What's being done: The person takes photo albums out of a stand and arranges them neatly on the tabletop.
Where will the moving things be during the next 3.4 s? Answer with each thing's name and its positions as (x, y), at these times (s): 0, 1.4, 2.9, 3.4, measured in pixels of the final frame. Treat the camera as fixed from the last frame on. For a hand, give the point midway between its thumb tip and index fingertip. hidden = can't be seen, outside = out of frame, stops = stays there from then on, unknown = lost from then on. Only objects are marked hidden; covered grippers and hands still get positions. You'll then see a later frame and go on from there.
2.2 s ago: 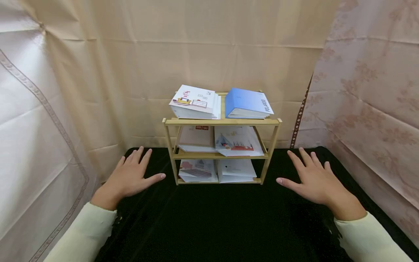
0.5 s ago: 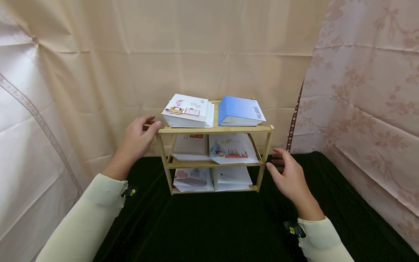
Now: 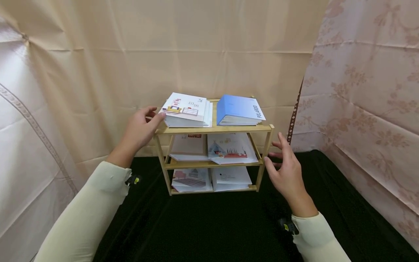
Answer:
white photo album with yellow armchair illustration: (186, 109) (186, 109) (175, 109) (171, 110)
left hand: (162, 110) (171, 112) (156, 109) (152, 111)

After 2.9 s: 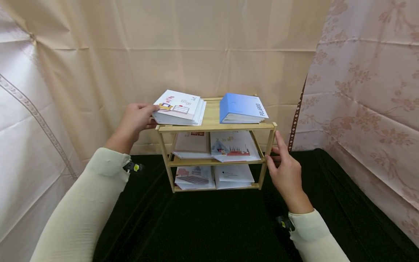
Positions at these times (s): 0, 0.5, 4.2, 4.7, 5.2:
white photo album with yellow armchair illustration: (179, 107) (174, 108) hidden (109, 196) (109, 213)

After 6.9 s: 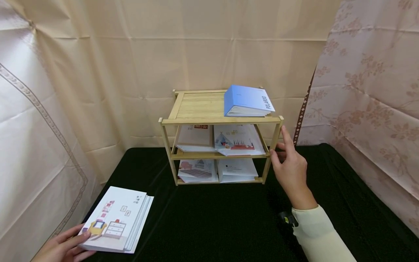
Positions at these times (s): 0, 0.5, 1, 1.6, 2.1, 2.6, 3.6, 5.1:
white photo album with yellow armchair illustration: (117, 219) (118, 222) (120, 224) (123, 229) stops

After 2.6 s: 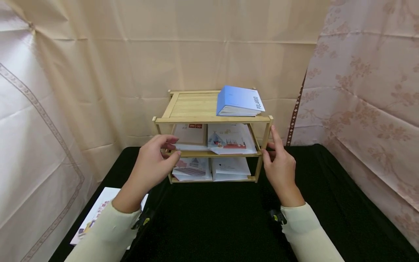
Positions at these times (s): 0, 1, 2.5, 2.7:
left hand: (180, 146) (205, 117) (226, 106) (225, 106)

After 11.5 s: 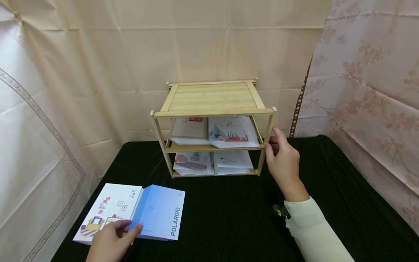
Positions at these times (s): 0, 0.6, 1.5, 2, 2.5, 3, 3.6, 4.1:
left hand: (139, 225) (138, 228) (163, 183) (176, 151) (180, 146) (185, 141) (186, 137) (187, 134)

